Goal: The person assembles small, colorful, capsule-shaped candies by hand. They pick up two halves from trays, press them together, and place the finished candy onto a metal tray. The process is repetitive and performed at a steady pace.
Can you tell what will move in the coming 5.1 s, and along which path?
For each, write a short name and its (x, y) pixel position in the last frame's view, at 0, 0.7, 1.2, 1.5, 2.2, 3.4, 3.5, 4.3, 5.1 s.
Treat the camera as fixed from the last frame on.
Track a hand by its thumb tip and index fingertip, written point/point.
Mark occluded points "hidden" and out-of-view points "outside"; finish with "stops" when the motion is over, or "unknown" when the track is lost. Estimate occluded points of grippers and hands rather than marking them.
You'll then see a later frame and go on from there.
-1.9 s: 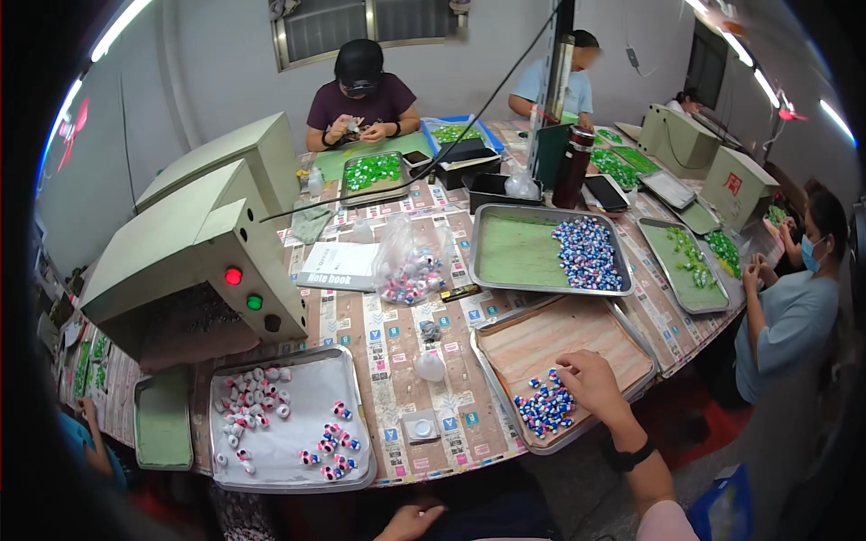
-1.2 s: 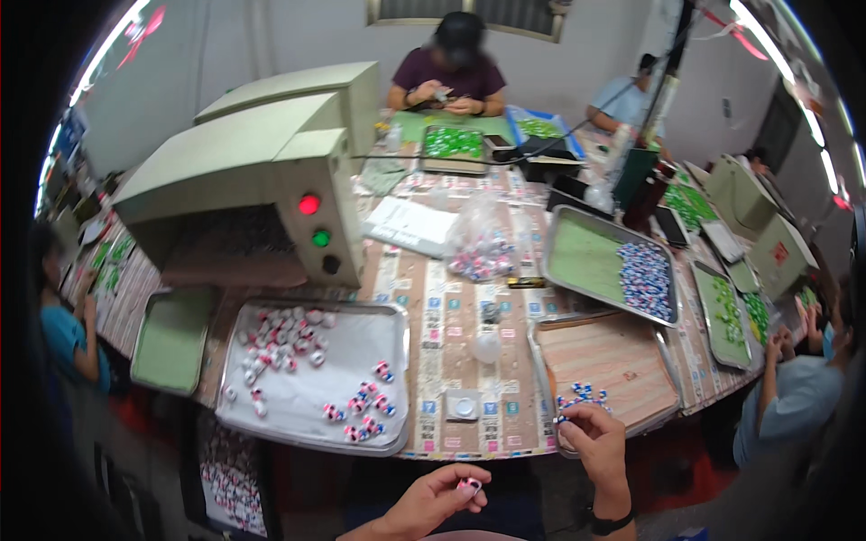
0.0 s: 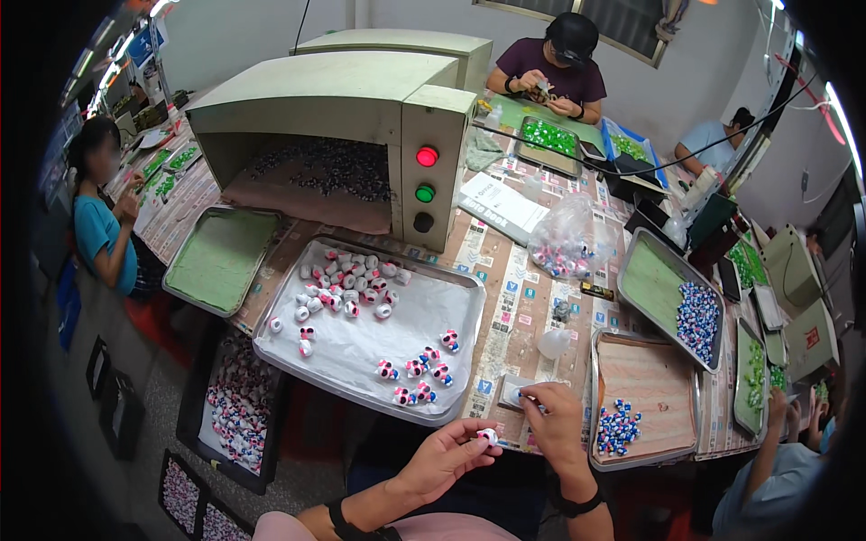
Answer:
white and pink candy half: (487, 437) (495, 439) (496, 443) (458, 407) hidden hidden hidden hidden hidden
blue candy half: (522, 396) (509, 440) (507, 444) (471, 406) hidden hidden hidden hidden hidden
left hand: (482, 441)/(493, 426) (491, 447)/(499, 428) (496, 451)/(500, 431) (460, 419)/(457, 397) (333, 337)/(306, 298) (355, 335)/(371, 332) (365, 350)/(383, 345) (485, 476)/(499, 481) (496, 485)/(506, 489)
right hand: (525, 401)/(527, 393) (511, 446)/(516, 433) (510, 452)/(514, 440) (519, 447)/(522, 433) (524, 459)/(523, 450) (557, 464)/(554, 454) (554, 462)/(552, 451) (608, 407)/(612, 395) (604, 400)/(604, 394)

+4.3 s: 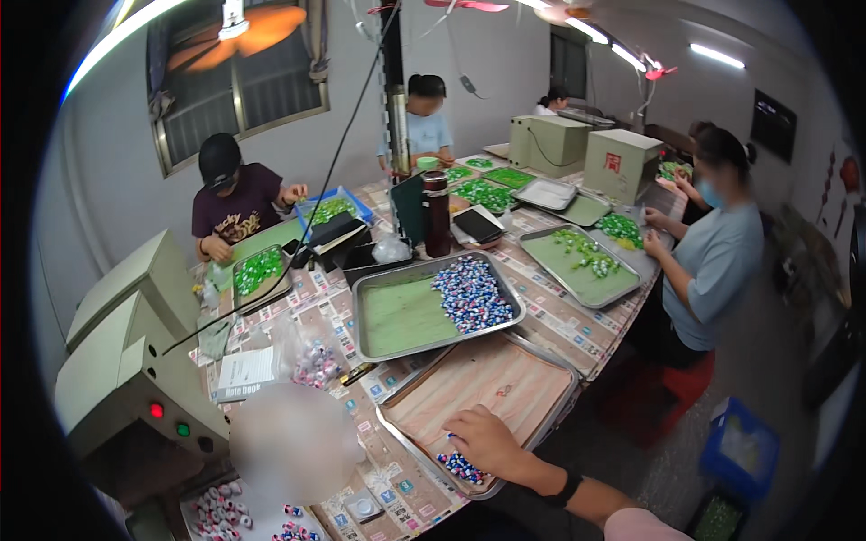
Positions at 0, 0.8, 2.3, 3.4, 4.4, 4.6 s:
blue candy half: hidden hidden (431, 528) (416, 528) (384, 513) (378, 509)
right hand: (456, 440)/(450, 429) (453, 434)/(449, 429) (434, 534)/(418, 521) (420, 530)/(411, 523) (380, 499)/(370, 496) (388, 512)/(377, 505)

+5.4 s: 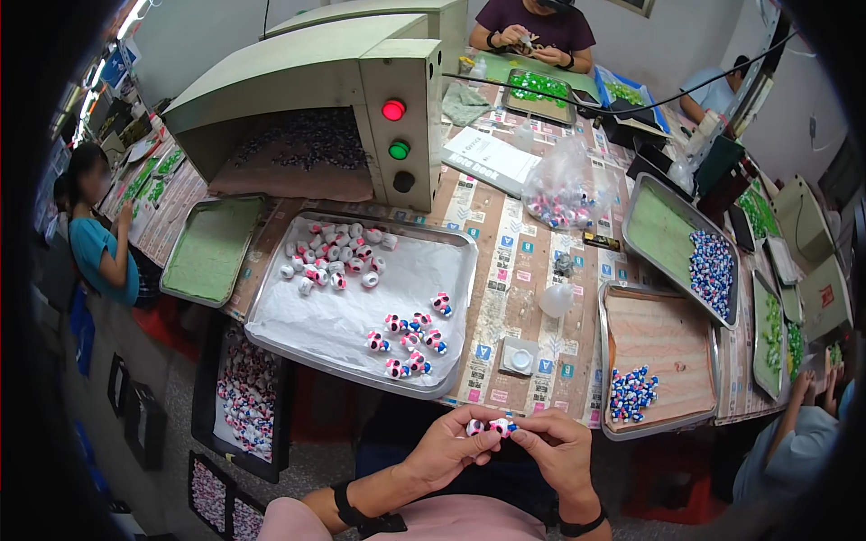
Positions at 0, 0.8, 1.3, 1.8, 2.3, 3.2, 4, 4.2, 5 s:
handful of white and pink candy halves: (486, 427) (480, 429) (355, 353) (383, 407) (488, 466) (483, 429) (485, 427) (483, 424) (481, 434)
blue candy half: (510, 426) (507, 430) (379, 354) hidden hidden hidden hidden hidden hidden
blue candy half: hidden hidden hidden hidden hidden (549, 383) (524, 375) (513, 410) (504, 434)
left hand: (494, 435)/(501, 416) (490, 432)/(497, 421) (372, 363)/(368, 346) (395, 394)/(408, 387) (500, 456)/(515, 450) (478, 419)/(499, 407) (475, 425)/(493, 411) (478, 427)/(494, 412) (488, 435)/(500, 422)
right hand: (515, 435)/(518, 420) (514, 438)/(514, 423) (551, 434)/(546, 425) (630, 408)/(631, 398) (639, 379)/(640, 367) (554, 391)/(554, 378) (532, 384)/(533, 373) (520, 415)/(522, 402) (507, 440)/(508, 426)

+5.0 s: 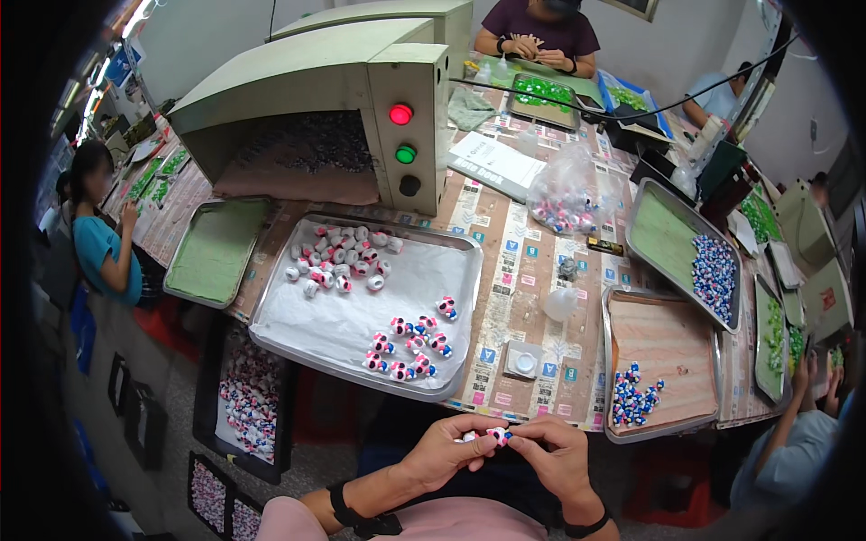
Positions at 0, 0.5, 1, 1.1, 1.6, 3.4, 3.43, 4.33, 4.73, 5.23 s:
handful of white and pink candy halves: (484, 437) (348, 348) (364, 395) (419, 416) (479, 436) (491, 428) (491, 428) (487, 431) (485, 437) (342, 348)
blue candy half: (507, 437) (364, 348) hidden hidden hidden hidden hidden hidden hidden hidden
blue candy half: hidden hidden hidden hidden hidden (529, 366) (529, 367) (506, 431) (505, 440) (365, 345)
left hand: (492, 438)/(504, 425) (355, 353)/(355, 336) (390, 396)/(391, 387) (429, 423)/(431, 412) (476, 436)/(494, 423) (478, 429)/(498, 416) (479, 428)/(499, 415) (489, 436)/(495, 419) (489, 443)/(497, 426) (357, 346)/(355, 329)
right hand: (511, 443)/(512, 429) (552, 435)/(552, 427) (665, 401)/(671, 390) (667, 400)/(671, 387) (660, 386)/(662, 372) (534, 372)/(535, 361) (535, 372)/(535, 362) (508, 440)/(511, 424) (505, 449)/(506, 433) (560, 425)/(561, 414)

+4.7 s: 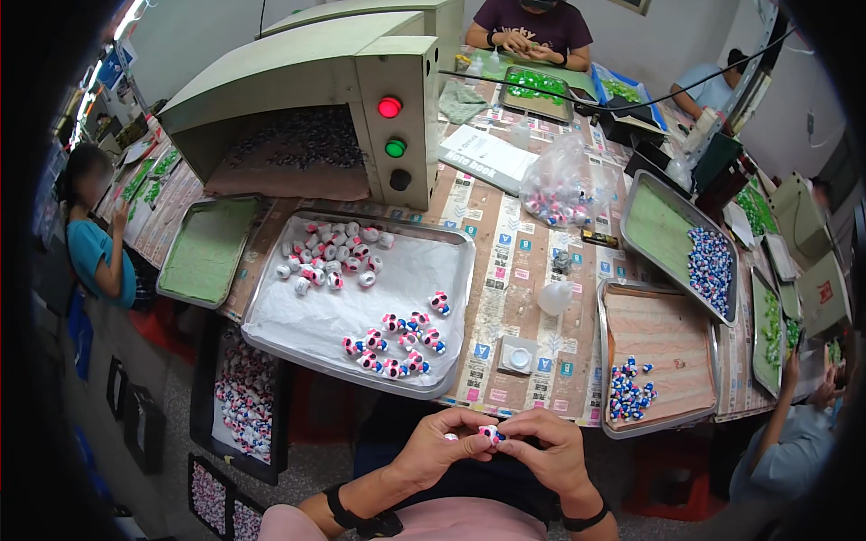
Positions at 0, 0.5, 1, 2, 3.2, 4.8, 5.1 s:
handful of white and pink candy halves: (480, 434) (334, 347) (314, 345) (484, 437) (489, 429) (340, 327) hidden
blue candy half: (501, 437) (357, 343) hidden hidden hidden hidden hidden
blue candy half: hidden hidden hidden hidden (523, 358) (354, 325) (341, 340)
left hand: (485, 440)/(492, 422) (349, 344)/(346, 327) (322, 346)/(324, 328) (486, 444)/(502, 427) (480, 435)/(497, 416) (360, 345)/(351, 326) (333, 340)/(329, 330)
right hand: (500, 447)/(501, 429) (556, 420)/(557, 410) (615, 400)/(618, 392) (637, 375)/(638, 360) (528, 364)/(528, 353) (525, 430)/(524, 418) (519, 434)/(515, 425)

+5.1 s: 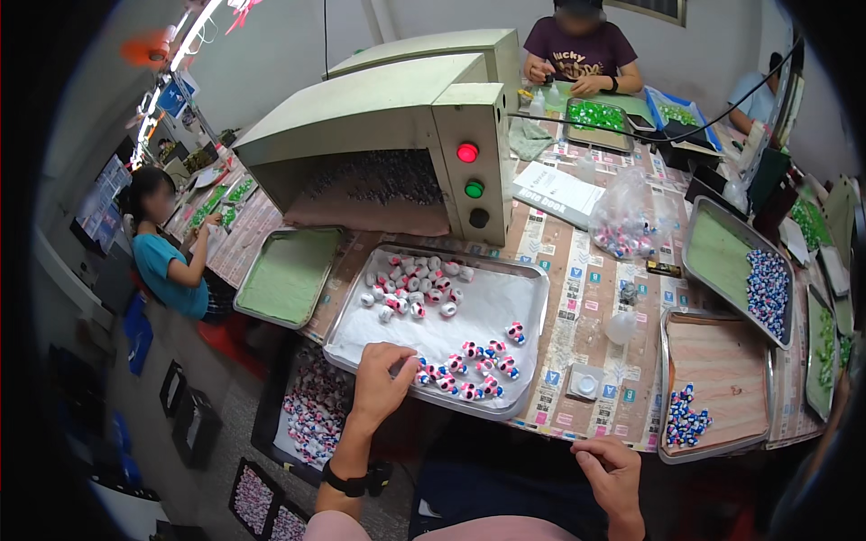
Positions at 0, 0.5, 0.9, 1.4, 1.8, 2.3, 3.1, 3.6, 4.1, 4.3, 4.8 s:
handful of white and pink candy halves: hidden hidden hidden (408, 292) (371, 308) (353, 317) (557, 427) (565, 433) (547, 431) (544, 432) (523, 433)
blue candy half: hidden hidden hidden hidden hidden hidden (679, 392) (651, 401) (614, 410) (606, 398) hidden
left hand: (414, 362)/(410, 353) (409, 321)/(391, 285) (420, 309)/(406, 292) (408, 305)/(405, 286) (372, 283)/(372, 286) (347, 298)/(358, 293) (560, 402)/(587, 406) (576, 416)/(592, 407) (555, 406)/(576, 400) (551, 412)/(574, 410) (532, 409)/(549, 419)
right hand: (579, 455)/(577, 447) (582, 457)/(581, 448) (587, 454)/(582, 447) (609, 458)/(604, 448) (617, 453)/(613, 442) (628, 448)/(628, 439) (681, 402)/(688, 393) (654, 420)/(656, 408) (611, 418)/(610, 405) (606, 408)/(608, 392) (580, 395)/(581, 384)

